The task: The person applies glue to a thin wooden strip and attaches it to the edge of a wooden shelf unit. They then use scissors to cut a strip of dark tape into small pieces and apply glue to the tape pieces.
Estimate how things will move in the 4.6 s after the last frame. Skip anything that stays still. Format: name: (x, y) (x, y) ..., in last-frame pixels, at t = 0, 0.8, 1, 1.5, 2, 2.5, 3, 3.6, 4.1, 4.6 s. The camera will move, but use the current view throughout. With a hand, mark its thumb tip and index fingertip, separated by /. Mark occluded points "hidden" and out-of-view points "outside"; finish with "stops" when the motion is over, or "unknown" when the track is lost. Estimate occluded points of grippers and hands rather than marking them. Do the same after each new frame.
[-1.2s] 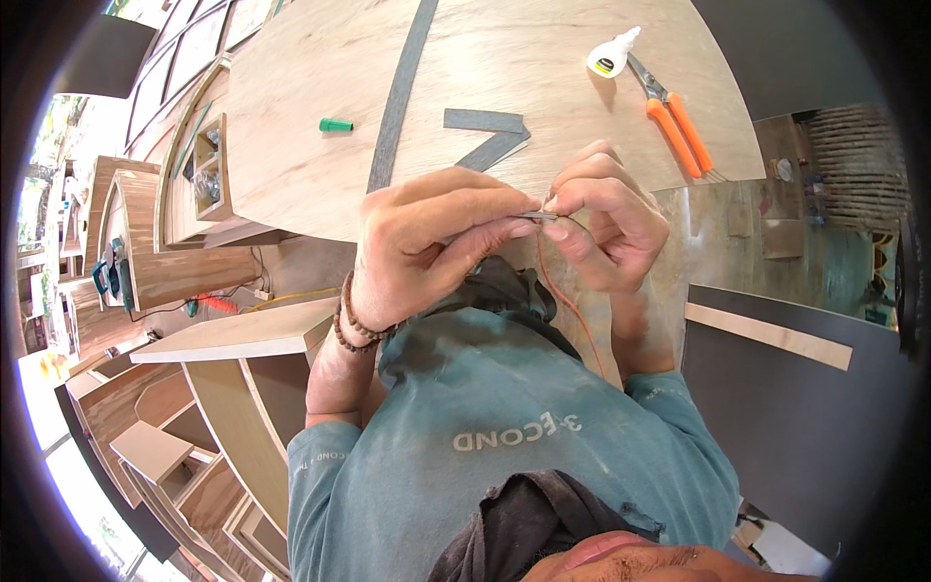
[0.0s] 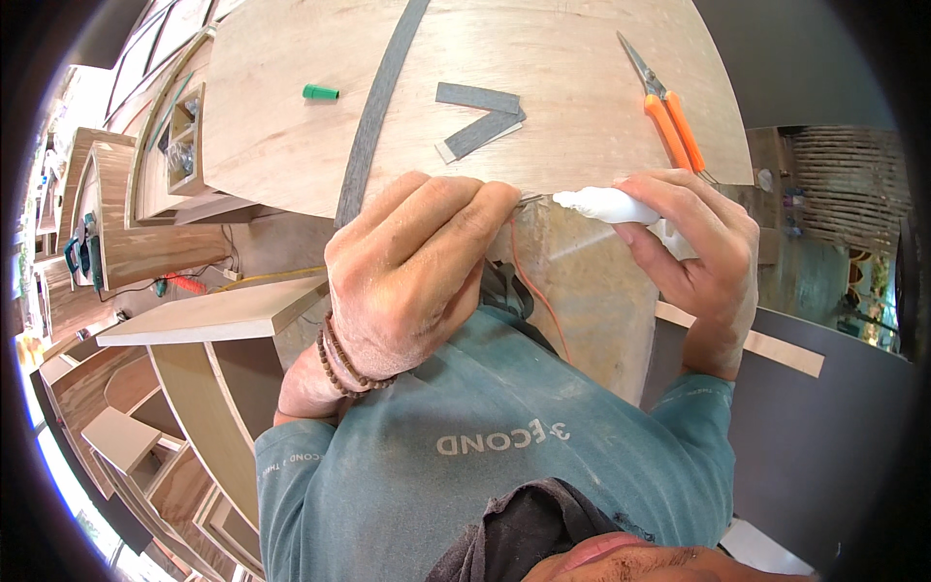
small white glue bottle: (618, 207) (601, 211) (601, 212) (612, 203) (607, 181) (623, 172) (523, 225) (542, 255) (535, 253) (506, 242)
stack of short dark gray strips: (524, 199) (517, 207) (515, 207) (519, 203) (489, 191) (505, 174) (406, 170) (394, 211) (372, 222) (373, 226)
left hand: (478, 219)/(508, 194) (476, 233)/(502, 205) (473, 235)/(502, 203) (473, 226)/(498, 199) (492, 206)/(488, 184) (486, 203)/(474, 176) (408, 201)/(418, 170) (425, 225)/(423, 204) (406, 232)/(405, 205) (407, 230)/(401, 208)
right hand: (624, 221)/(624, 188) (635, 223)/(622, 188) (637, 221)/(620, 191) (648, 211)/(640, 173) (567, 220)/(549, 174) (553, 157)/(546, 144) (450, 228)/(455, 193) (460, 241)/(470, 213) (521, 280)/(527, 218) (525, 270)/(521, 201)

